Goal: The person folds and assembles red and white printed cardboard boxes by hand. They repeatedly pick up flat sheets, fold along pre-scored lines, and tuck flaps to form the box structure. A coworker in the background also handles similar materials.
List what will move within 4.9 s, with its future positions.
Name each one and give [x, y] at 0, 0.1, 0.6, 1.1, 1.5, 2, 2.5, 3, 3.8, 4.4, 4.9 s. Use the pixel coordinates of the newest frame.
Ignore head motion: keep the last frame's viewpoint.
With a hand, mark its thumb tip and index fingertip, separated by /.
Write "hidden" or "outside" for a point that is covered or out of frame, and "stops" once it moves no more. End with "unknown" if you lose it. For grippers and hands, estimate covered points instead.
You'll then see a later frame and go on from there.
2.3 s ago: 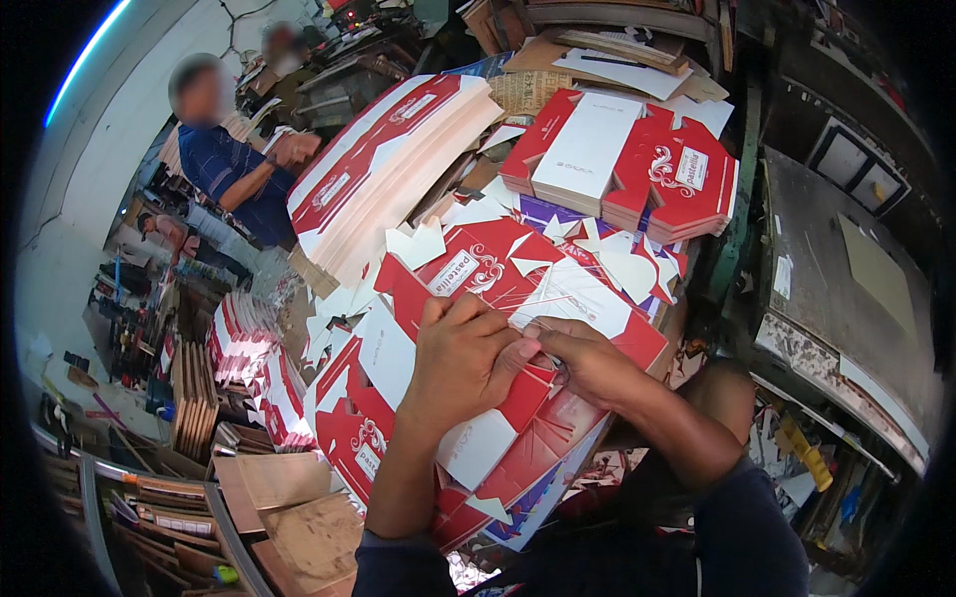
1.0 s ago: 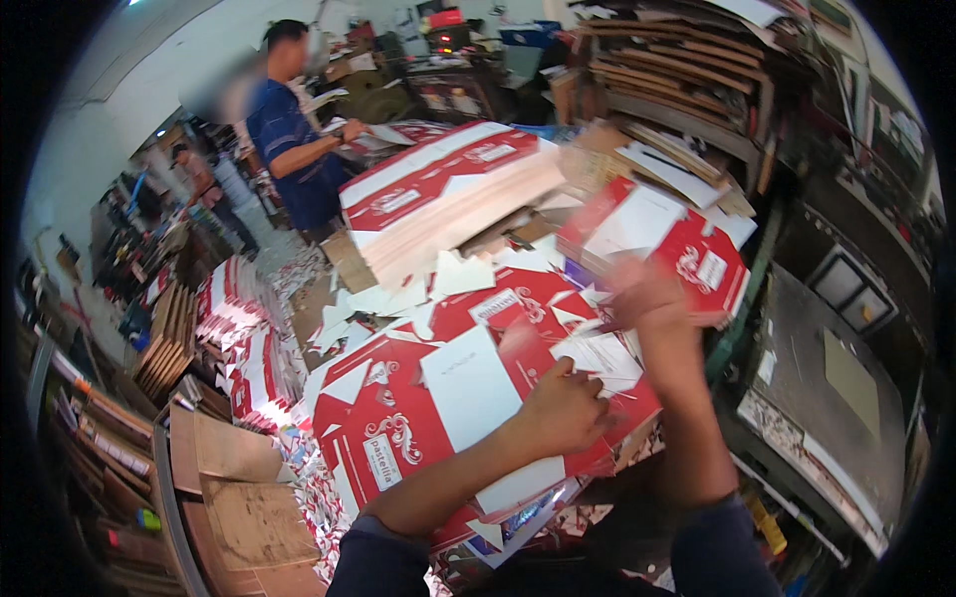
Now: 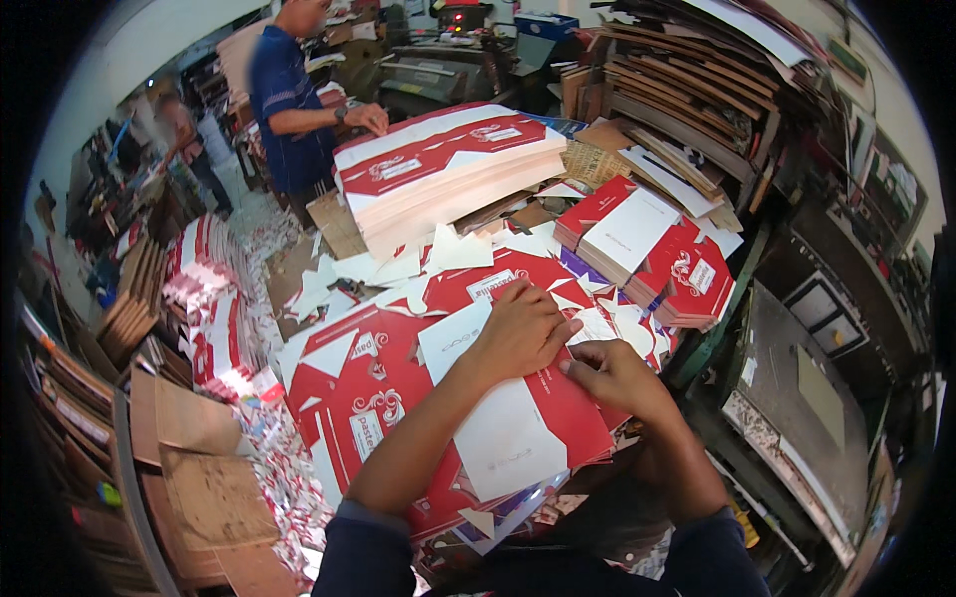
bundle of red and white box blanks: [475, 406] [478, 406] [484, 404] [489, 402] [488, 409] [494, 411] [507, 405] [476, 426] [421, 445] stops
left hand: [577, 327]/[559, 329] [580, 325]/[559, 328] [577, 318]/[560, 323] [577, 316]/[562, 323] [582, 320]/[568, 323] [596, 326]/[573, 335] [585, 350]/[579, 342] [574, 337]/[563, 317] [448, 583]/[441, 593] outside outside
right hand: [567, 367]/[569, 372] [573, 365]/[576, 362] [568, 361]/[573, 364] [568, 353]/[572, 359] [579, 350]/[584, 366] [588, 359]/[593, 358] [574, 267]/[571, 247] [550, 553]/[550, 550] outside/[539, 593] outside outside

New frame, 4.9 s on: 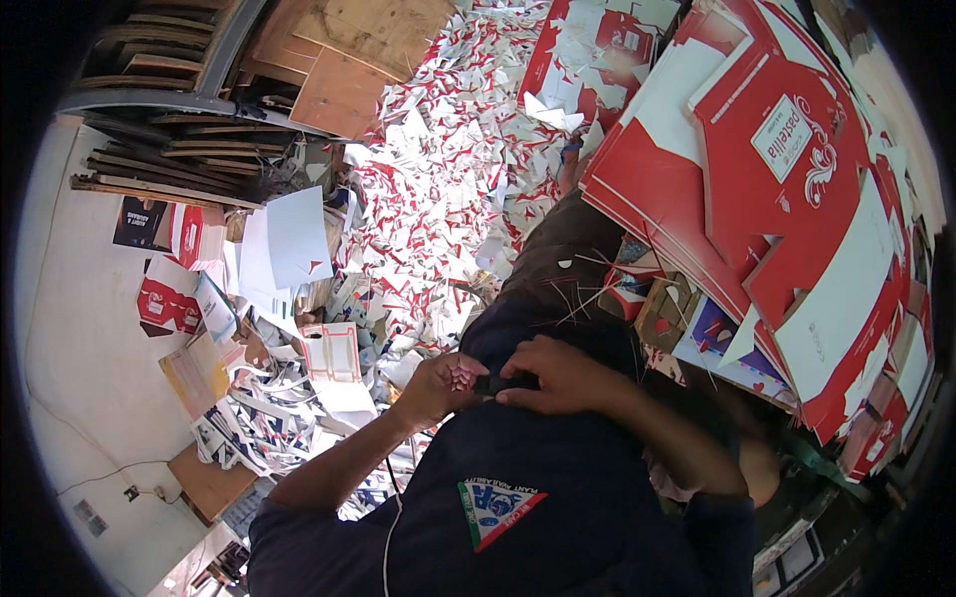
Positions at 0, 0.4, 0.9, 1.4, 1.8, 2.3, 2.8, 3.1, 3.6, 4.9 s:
left hand: [482, 402]/[484, 375] [476, 393]/[478, 375] [503, 319]/[486, 307] [585, 381]/[576, 356] [466, 402]/[461, 396] [472, 402]/[476, 384] [480, 374]/[481, 377] [493, 367]/[494, 371] [494, 374]/[496, 372] [477, 382]/[481, 366]
right hand: [506, 402]/[509, 378] [519, 398]/[520, 377] [601, 401]/[608, 373] [593, 366]/[589, 374] [601, 362]/[603, 378] [604, 365]/[612, 374] [606, 378]/[609, 374] [551, 379]/[552, 362] [515, 394]/[505, 362] [494, 393]/[488, 358]

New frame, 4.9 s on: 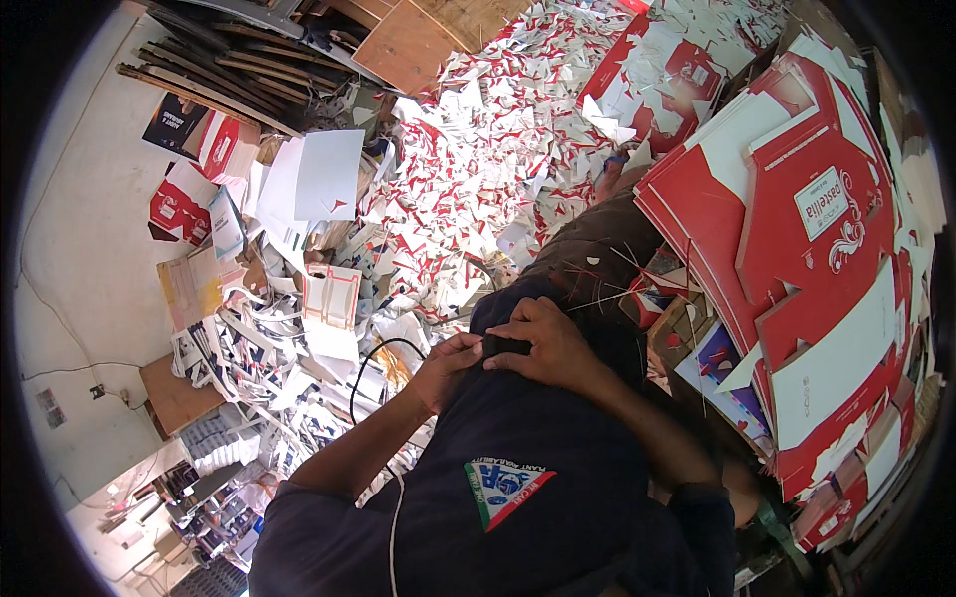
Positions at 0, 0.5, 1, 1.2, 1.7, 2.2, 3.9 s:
left hand: [478, 353]/[485, 339] [502, 366]/[503, 334] [504, 359]/[498, 334] [516, 359]/[511, 329] [517, 360]/[510, 330] [508, 347]/[502, 329] [503, 348]/[499, 346]
right hand: [493, 366]/[496, 332] [514, 341]/[510, 320] [531, 326]/[539, 334] [532, 323]/[539, 333] [536, 326]/[553, 341] [630, 383]/[633, 370] [571, 346]/[569, 319]

